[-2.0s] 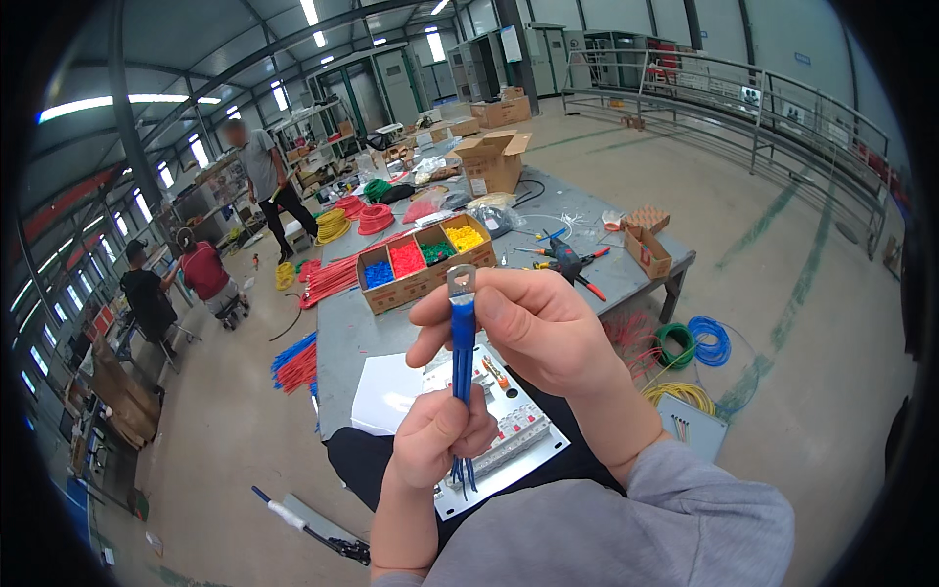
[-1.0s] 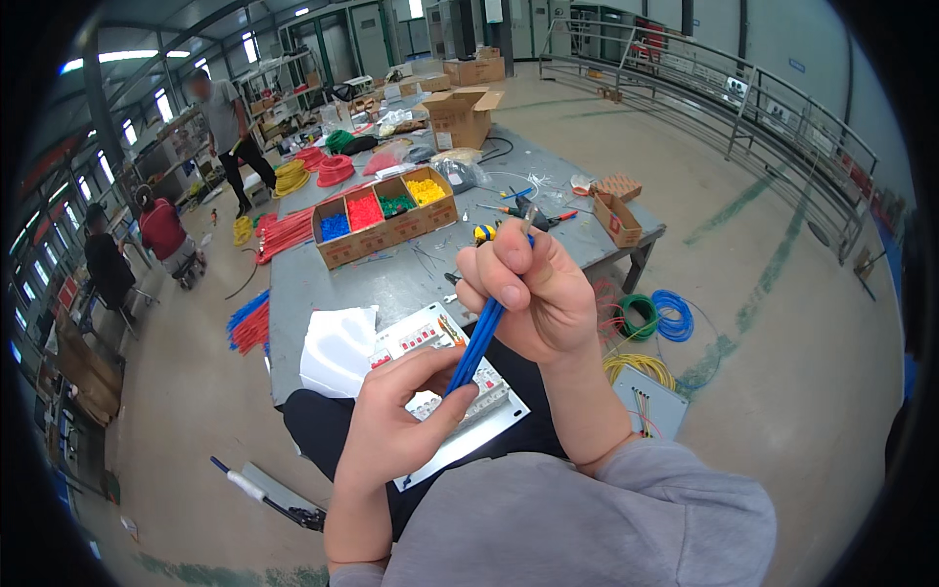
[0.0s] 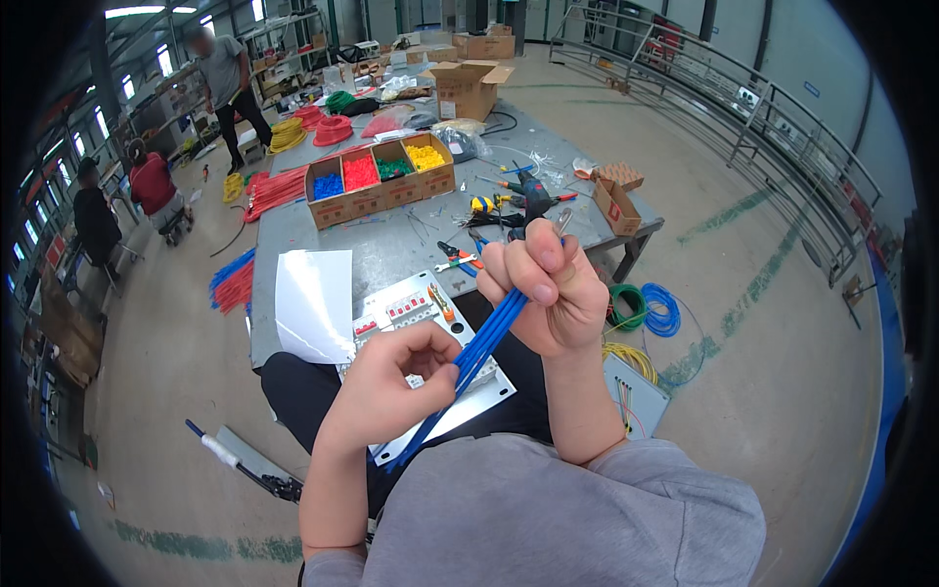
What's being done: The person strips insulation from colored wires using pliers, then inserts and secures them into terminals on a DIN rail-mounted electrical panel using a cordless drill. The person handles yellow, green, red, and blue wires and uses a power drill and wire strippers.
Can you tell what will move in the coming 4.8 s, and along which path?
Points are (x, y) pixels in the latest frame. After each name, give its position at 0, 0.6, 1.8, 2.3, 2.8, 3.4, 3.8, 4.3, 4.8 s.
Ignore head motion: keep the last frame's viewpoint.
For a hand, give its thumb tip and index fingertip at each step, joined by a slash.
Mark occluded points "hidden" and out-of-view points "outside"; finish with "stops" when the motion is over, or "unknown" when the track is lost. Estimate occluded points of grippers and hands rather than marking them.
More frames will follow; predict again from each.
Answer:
bundle of blue wires with metal lug: (471, 361) (466, 366) (474, 382) (448, 364) (464, 372) (455, 374) (417, 299) (412, 311) (415, 336)
left hand: (456, 374)/(460, 365) (468, 347)/(461, 334) (464, 399)/(455, 390) (418, 372)/(416, 362) (466, 382)/(456, 358) (428, 383)/(409, 372) (416, 358)/(392, 331) (453, 387)/(459, 387) (440, 392)/(439, 398)
right hand: (584, 239)/(555, 271) (539, 272)/(526, 287) (531, 309)/(509, 316) (514, 333)/(503, 343) (527, 352)/(511, 363) (511, 348)/(495, 365) (507, 275)/(472, 289) (508, 278)/(473, 301) (507, 311)/(477, 333)

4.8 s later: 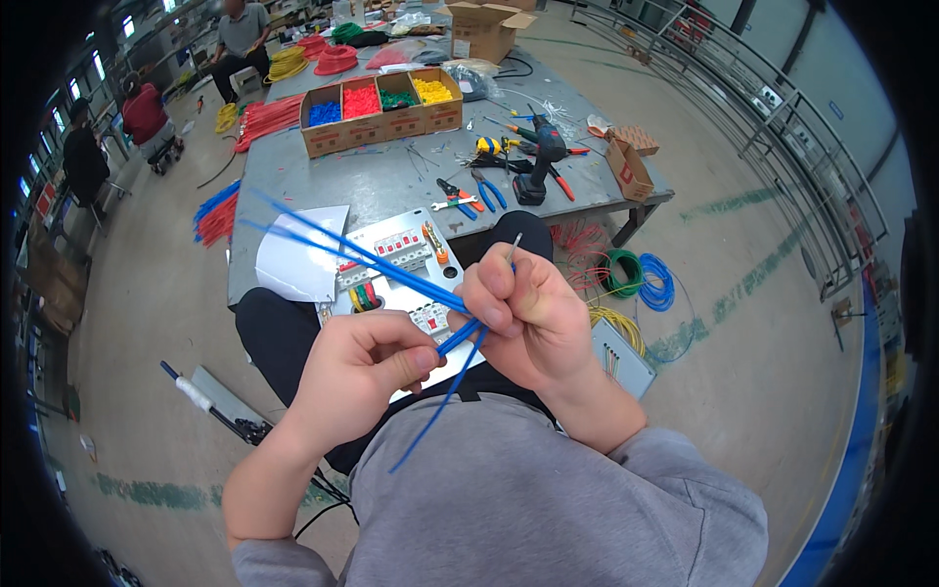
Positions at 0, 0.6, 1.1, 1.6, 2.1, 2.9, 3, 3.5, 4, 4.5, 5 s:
bundle of blue wires with metal lug: (411, 282) (440, 299) (302, 337) (274, 317) (394, 267) (401, 300) (417, 268) (439, 262) (406, 233) (422, 266) (427, 358)
left hand: (433, 352)/(431, 358) (432, 325)/(426, 273) (420, 353)/(416, 339) (404, 334)/(394, 323) (392, 288)/(386, 268) (361, 262)/(369, 344) (352, 202)/(356, 322) (370, 170)/(351, 258) (379, 191)/(388, 236) (390, 219)/(408, 273) (405, 306)/(384, 348)
right hand: (532, 263)/(490, 285) (509, 256)/(494, 264) (507, 282)/(489, 312) (481, 253)/(445, 271) (439, 279)/(410, 307) (470, 244)/(473, 233) (471, 198)/(469, 181) (439, 206)/(437, 186) (430, 269)/(420, 216) (448, 283)/(424, 238) (429, 357)/(421, 319)

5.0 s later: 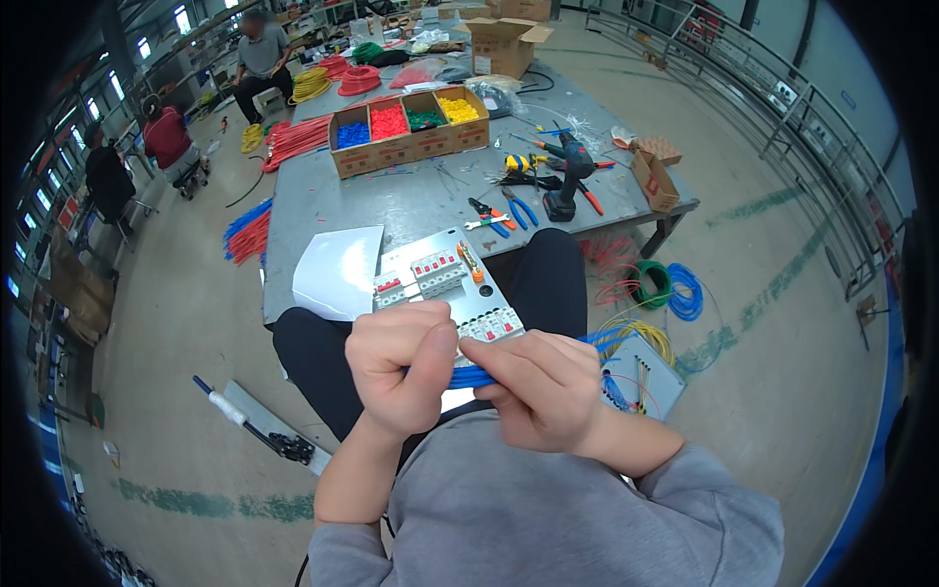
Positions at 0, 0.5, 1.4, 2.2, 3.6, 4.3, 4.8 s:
bundle of blue wires with metal lug: (477, 377) (491, 361) (598, 227) (576, 236) (539, 237) (522, 241) (498, 284)
left hand: (457, 330)/(436, 368) (497, 365)/(436, 359) (541, 272)/(535, 251) (530, 293)/(526, 278) (466, 320)/(489, 286) (462, 294)/(471, 296) (465, 310)/(471, 313)
right hand: (477, 376)/(472, 341) (497, 363)/(499, 336) (573, 207)/(572, 248) (546, 223)/(557, 257) (506, 235)/(518, 266) (490, 245)/(494, 275) (486, 272)/(498, 287)

